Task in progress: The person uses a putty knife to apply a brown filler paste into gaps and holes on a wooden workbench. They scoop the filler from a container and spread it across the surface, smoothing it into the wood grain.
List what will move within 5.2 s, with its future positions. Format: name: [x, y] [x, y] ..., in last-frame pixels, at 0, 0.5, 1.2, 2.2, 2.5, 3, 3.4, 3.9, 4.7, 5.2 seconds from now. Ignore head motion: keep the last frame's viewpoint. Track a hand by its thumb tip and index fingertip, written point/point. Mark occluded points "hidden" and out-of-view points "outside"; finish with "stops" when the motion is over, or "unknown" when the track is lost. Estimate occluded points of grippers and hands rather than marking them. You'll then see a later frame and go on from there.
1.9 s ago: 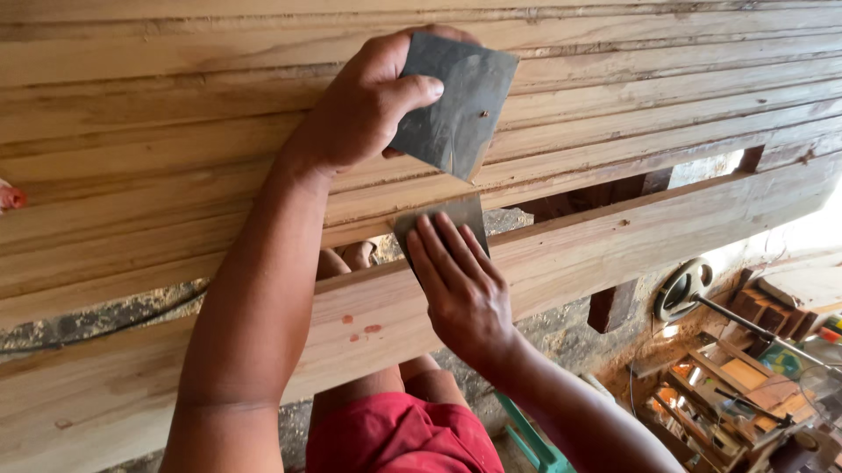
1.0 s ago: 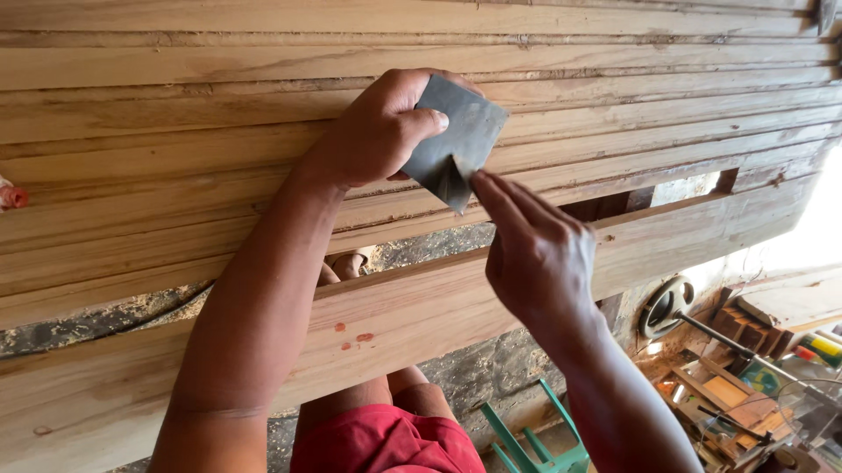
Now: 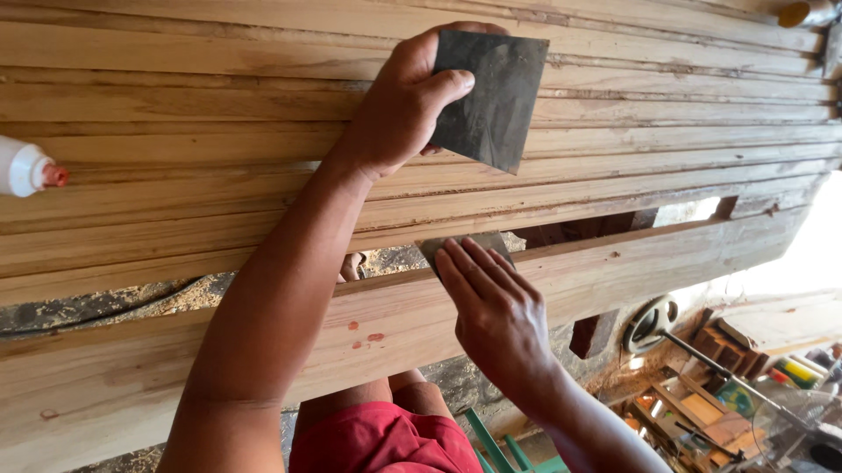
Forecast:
square dark metal scraper blade: [487, 99] [487, 101] [476, 96] [433, 317] [409, 270] [402, 233] [366, 246] [334, 133] [339, 149] [342, 149]
square dark metal scraper blade: [466, 259] [447, 265] [428, 258] [500, 293] [525, 329] [464, 331] [432, 299] [434, 333] [440, 241] [451, 257]
left hand: [466, 79]/[484, 48] [468, 80]/[484, 54] [458, 75]/[474, 52] [412, 278]/[427, 275] [382, 233]/[390, 228] [372, 218]/[385, 203] [349, 226]/[364, 216] [302, 136]/[316, 89] [308, 141]/[338, 101] [309, 142]/[339, 102]
right hand: [463, 274]/[441, 251] [449, 293]/[421, 254] [427, 284]/[403, 252] [527, 262]/[524, 262] [547, 305]/[560, 301] [466, 326]/[484, 331] [454, 323]/[421, 309] [441, 325]/[440, 295] [457, 253]/[424, 225] [453, 269]/[423, 251]

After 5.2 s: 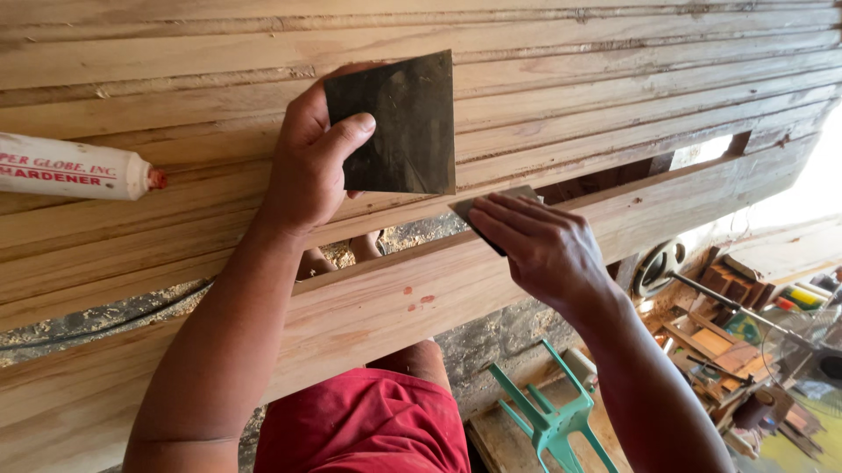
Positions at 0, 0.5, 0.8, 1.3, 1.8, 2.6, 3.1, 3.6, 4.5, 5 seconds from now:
square dark metal scraper blade: [393, 125] [392, 128] [394, 129] [390, 127] [390, 132] [384, 150] [409, 278] [287, 325] [238, 325] [189, 331]
square dark metal scraper blade: [496, 214] [475, 224] [472, 215] [479, 215] [532, 197] [516, 225] [494, 319] [473, 319] [420, 243] [439, 230]
left hand: [365, 122]/[386, 80] [365, 122]/[384, 78] [369, 125]/[386, 82] [364, 125]/[383, 81] [361, 132]/[375, 86] [362, 142]/[374, 106] [385, 286]/[387, 263] [278, 350]/[255, 320] [203, 333]/[205, 292] [159, 337]/[170, 313]
right hand: [498, 225]/[470, 212] [473, 228]/[450, 219] [472, 226]/[448, 209] [476, 233]/[458, 217] [523, 212]/[509, 197] [510, 238]/[494, 218] [511, 333]/[502, 316] [488, 311]/[458, 319] [418, 256]/[390, 234] [439, 244]/[412, 229]

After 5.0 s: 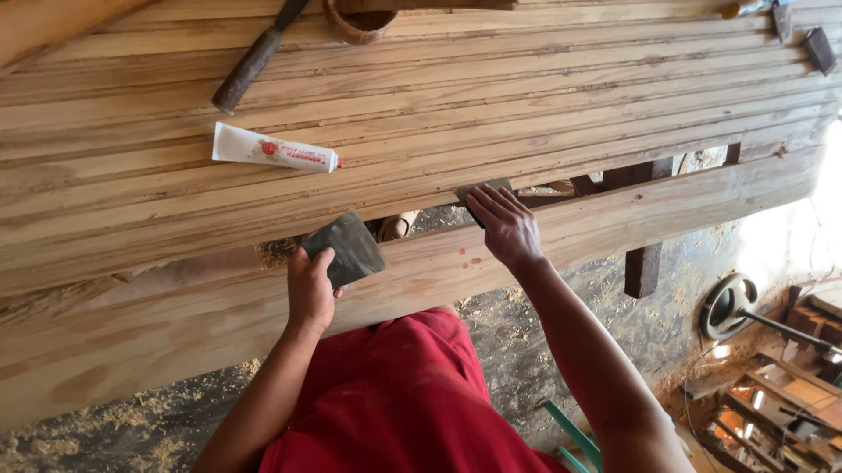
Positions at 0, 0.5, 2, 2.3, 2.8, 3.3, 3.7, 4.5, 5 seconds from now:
square dark metal scraper blade: [343, 250] [373, 248] [324, 238] [339, 234] [331, 225] [296, 196] [260, 188] [272, 115] [285, 12]
square dark metal scraper blade: [484, 200] [489, 204] [455, 202] [455, 211] [391, 196] [256, 197] [215, 185] [230, 109] [242, 8]
flat wooden stirring stick: [428, 3] [428, 3] [428, 3] [428, 3] [428, 3] [428, 3] outside [398, 15] [404, 27]
left hand: [331, 249]/[334, 240] [356, 245]/[358, 232] [309, 239]/[310, 224] [326, 232]/[330, 222] [305, 233]/[323, 215] [271, 221]/[273, 233] [239, 209]/[248, 225] [253, 148]/[268, 147] [268, 41]/[270, 35]
right hand: [484, 209]/[467, 199] [491, 215]/[474, 202] [458, 217]/[437, 200] [455, 221]/[436, 209] [408, 219]/[408, 202] [369, 135]/[368, 132] outside outside/[398, 8] [415, 12]/[405, 19]

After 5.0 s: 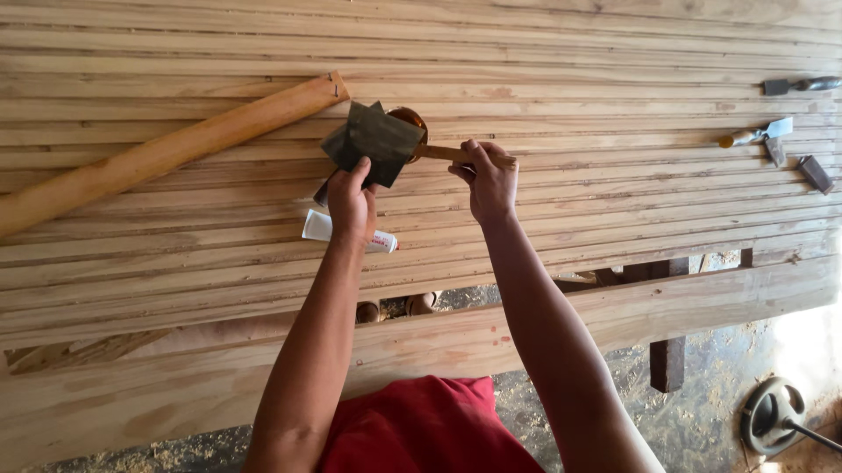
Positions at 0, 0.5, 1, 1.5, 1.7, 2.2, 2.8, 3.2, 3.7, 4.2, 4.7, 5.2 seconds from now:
square dark metal scraper blade: [379, 143] [352, 182] [378, 188] [365, 212] [362, 214] [353, 220] [388, 274] [394, 284] [362, 265] [364, 226] stops
square dark metal scraper blade: [350, 139] [323, 179] [346, 180] [344, 198] [349, 200] hidden hidden hidden [464, 255] [433, 270] stops
flat wooden stirring stick: [463, 156] [489, 157] [479, 189] [460, 234] [471, 240] [465, 172] [450, 163] stops
left hand: [364, 162]/[364, 156] [340, 190]/[342, 199] [355, 200]/[364, 193] [342, 220]/[357, 213] [339, 221]/[351, 215] [335, 234]/[347, 224] [369, 285]/[383, 278] [379, 294]/[394, 287] [336, 271]/[347, 254] [341, 228]/[345, 217] [342, 231]/[349, 221] [343, 229]/[351, 222]
right hand: [473, 148]/[464, 151] [537, 159]/[526, 161] [538, 185]/[525, 184] [537, 261]/[509, 257] [526, 270]/[503, 267] [486, 188]/[474, 187] [416, 275]/[409, 267] [429, 289]/[410, 273] [472, 274]/[473, 267] [438, 261]/[441, 252] stops

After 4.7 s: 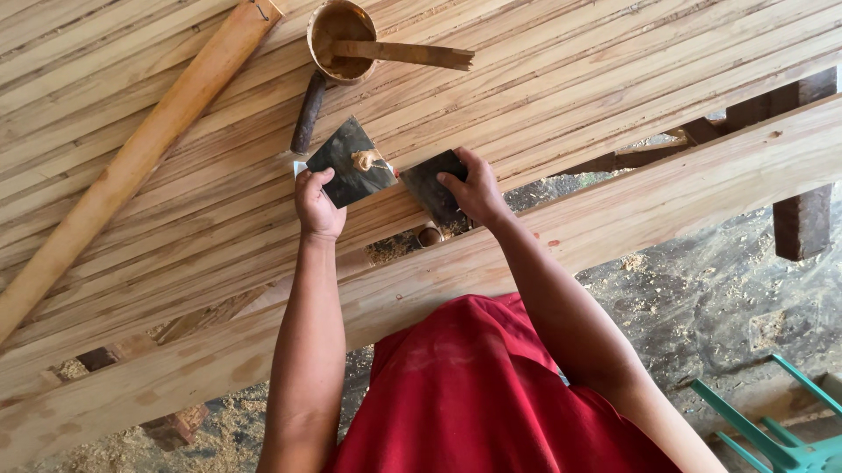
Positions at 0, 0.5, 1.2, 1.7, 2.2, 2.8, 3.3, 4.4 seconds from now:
square dark metal scraper blade: [351, 163] [353, 161] [391, 209] [404, 260] [420, 287] [485, 327] [472, 362] [453, 368]
square dark metal scraper blade: [437, 185] [441, 184] [449, 240] [418, 305] [445, 347] [549, 402] [514, 393] outside
left hand: [328, 172]/[332, 159] [329, 170]/[334, 159] [368, 215]/[381, 197] [388, 261]/[399, 248] [402, 286]/[413, 269] [466, 332]/[473, 312] [445, 379]/[441, 354] [431, 380]/[439, 352]
right hand: [441, 176]/[446, 162] [443, 174]/[445, 161] [470, 250]/[456, 228] [440, 314]/[412, 305] [459, 348]/[436, 342] [595, 413]/[548, 403] [553, 391]/[499, 389] outside

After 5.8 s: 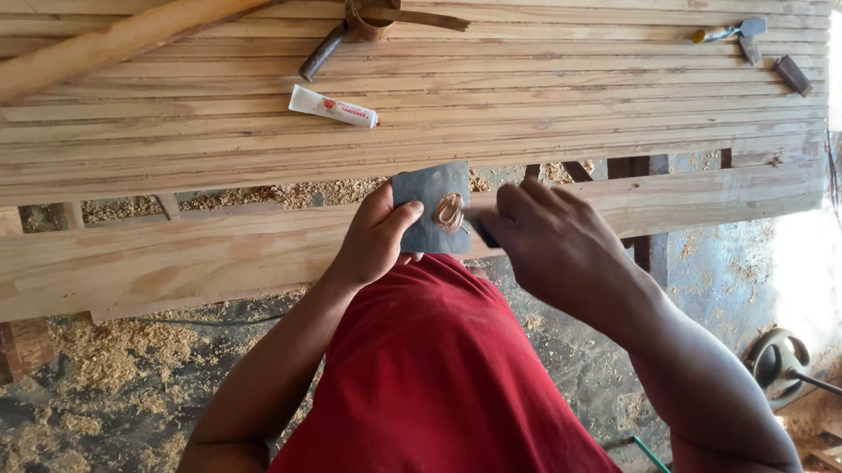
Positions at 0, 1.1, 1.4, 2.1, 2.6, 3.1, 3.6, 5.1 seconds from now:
square dark metal scraper blade: [432, 209] [437, 215] [430, 215] [430, 213] [430, 213] [444, 212] [473, 205] [451, 209]
square dark metal scraper blade: [482, 225] [473, 231] [470, 241] [488, 227] [506, 245] [514, 246] [512, 232] [507, 219]
left hand: [415, 204]/[426, 191] [420, 208]/[429, 203] [416, 209]/[426, 199] [413, 212]/[420, 205] [415, 212]/[419, 207] [438, 214]/[438, 197] [463, 197]/[465, 200] [437, 203]/[437, 207]
right hand: [490, 231]/[465, 220] [498, 234]/[475, 221] [489, 244]/[470, 231] [502, 239]/[476, 223] [504, 263]/[514, 254] [520, 274]/[523, 259] [533, 244]/[523, 226] [509, 238]/[499, 226]

